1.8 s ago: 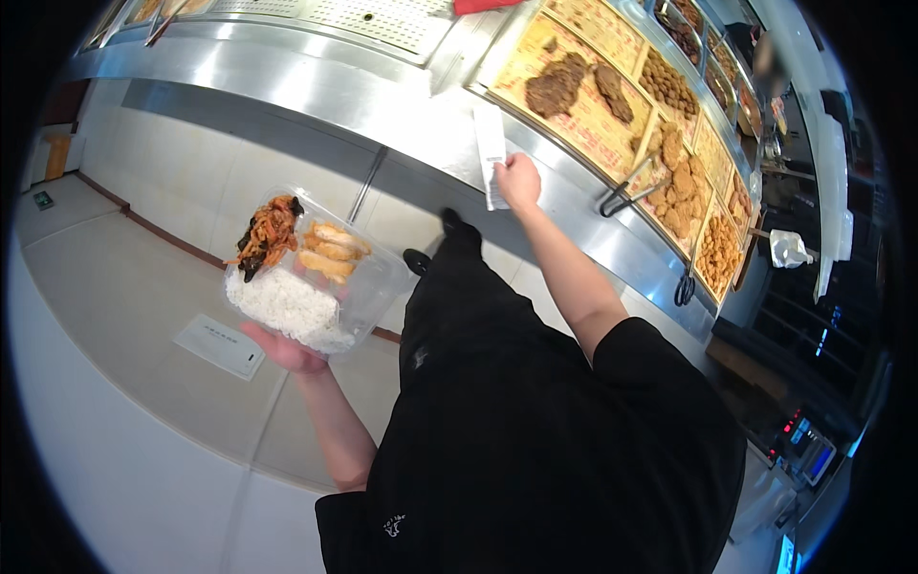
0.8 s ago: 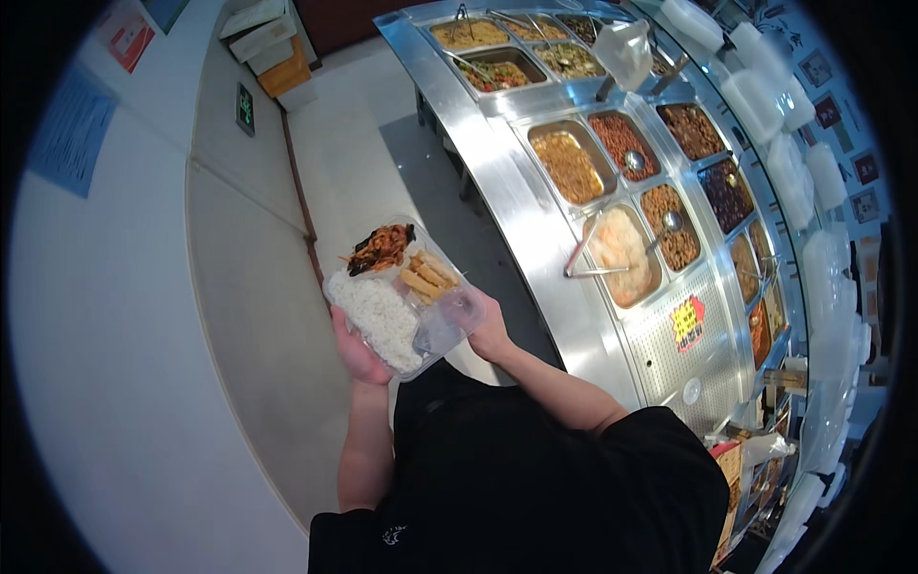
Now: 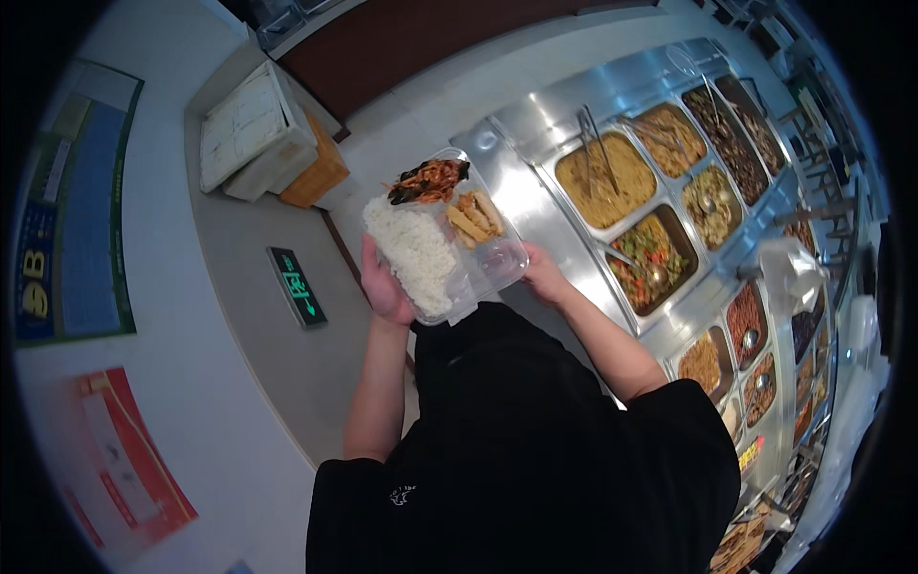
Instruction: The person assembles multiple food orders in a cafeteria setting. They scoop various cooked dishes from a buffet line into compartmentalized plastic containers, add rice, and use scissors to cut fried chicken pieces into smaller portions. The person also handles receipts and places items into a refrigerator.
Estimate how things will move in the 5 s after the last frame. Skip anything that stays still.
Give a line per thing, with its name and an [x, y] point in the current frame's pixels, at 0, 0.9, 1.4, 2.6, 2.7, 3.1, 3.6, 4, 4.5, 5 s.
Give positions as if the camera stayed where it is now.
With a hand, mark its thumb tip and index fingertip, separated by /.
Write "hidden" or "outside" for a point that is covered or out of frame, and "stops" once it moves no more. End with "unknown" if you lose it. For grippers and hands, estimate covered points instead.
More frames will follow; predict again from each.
clear compartment meal container with rice: [442, 237] outside outside [704, 34] [708, 41] [727, 64] [742, 107] [745, 124] [746, 121] [748, 110]
white paper receipt: [462, 294] outside outside [695, 36] [697, 40] [717, 55] [732, 78] [733, 85] [735, 85] [736, 77]
metal serving ladle: hidden [709, 99] [709, 99] [697, 94] [695, 94] [688, 81] [726, 84] [740, 103] [745, 108] [733, 115]
left hand: [363, 237]/[418, 210] outside outside [704, 15]/[711, 32] [709, 23]/[713, 40] [732, 48]/[734, 66] [756, 101]/[753, 114] [762, 122]/[757, 131] [761, 116]/[758, 128] [760, 104]/[758, 118]
right hand: [500, 268]/[488, 254] [633, 94]/[631, 90] [699, 99]/[696, 97] [681, 89]/[675, 92] [677, 89]/[669, 87] [680, 86]/[678, 84] [710, 77]/[705, 79] [717, 94]/[715, 97] [723, 99]/[721, 103] [709, 101]/[710, 109]

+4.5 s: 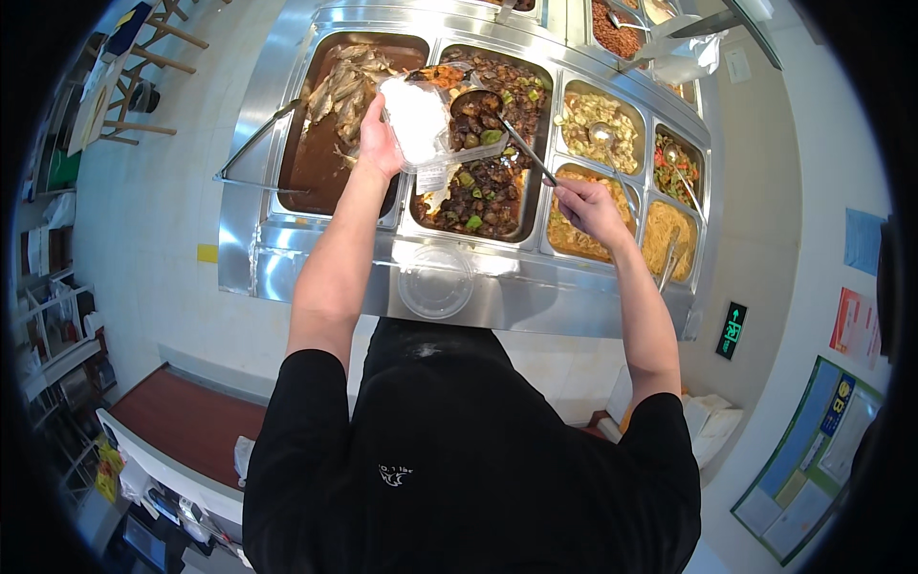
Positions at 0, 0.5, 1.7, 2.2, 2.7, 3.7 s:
clear compartment meal container with rice: [442, 118] [417, 123] [406, 117] [396, 122] [363, 184] [396, 451]
white paper receipt: [432, 174] [415, 180] [412, 170] [405, 175] hidden hidden
metal serving ladle: [516, 139] [543, 156] [500, 180] [538, 178] [527, 234] hidden
left hand: [381, 93]/[421, 91] [355, 106]/[403, 98] [342, 114]/[381, 98] [332, 118]/[371, 101] [292, 193]/[336, 166] [402, 488]/[383, 479]
right hand: [558, 189]/[544, 186] [565, 207]/[555, 196] [518, 224]/[517, 204] [546, 233]/[553, 218] [521, 202]/[519, 207] [313, 483]/[328, 473]

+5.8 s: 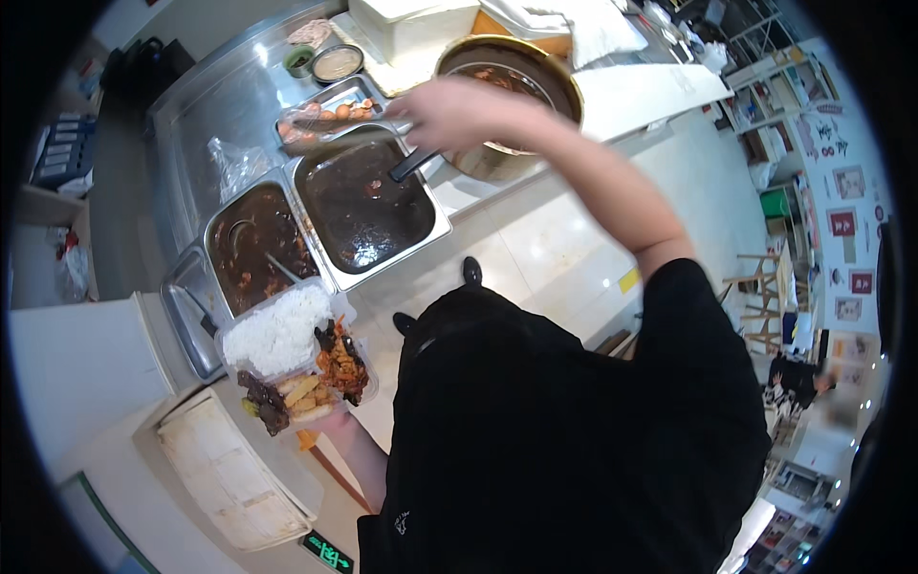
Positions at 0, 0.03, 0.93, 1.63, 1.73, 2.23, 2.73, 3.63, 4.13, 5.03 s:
clear compartment meal container with rice: [297, 359] [300, 359] [386, 250] [379, 258] [371, 260] [390, 244] [412, 195] [538, 101] [530, 109] [276, 433]
metal serving tongs: [351, 122] [377, 110] [554, 76] [552, 102] [542, 105] [553, 76] [579, 61] [631, 19] outside [326, 215]
left hand: [277, 390]/[278, 394] [276, 387]/[277, 389] [351, 306]/[363, 283] [337, 298]/[344, 288] [333, 300]/[340, 289] [342, 283]/[352, 271] [337, 222]/[361, 204] [465, 85]/[504, 69] [458, 103]/[496, 75] [268, 494]/[266, 472]
right hand: [416, 139]/[397, 118] [447, 120]/[425, 99] [594, 78]/[577, 74] [601, 98]/[574, 90] [590, 101]/[561, 89] [600, 86]/[580, 77] [634, 74]/[615, 62] [685, 4]/[655, 1] outside [362, 276]/[355, 220]

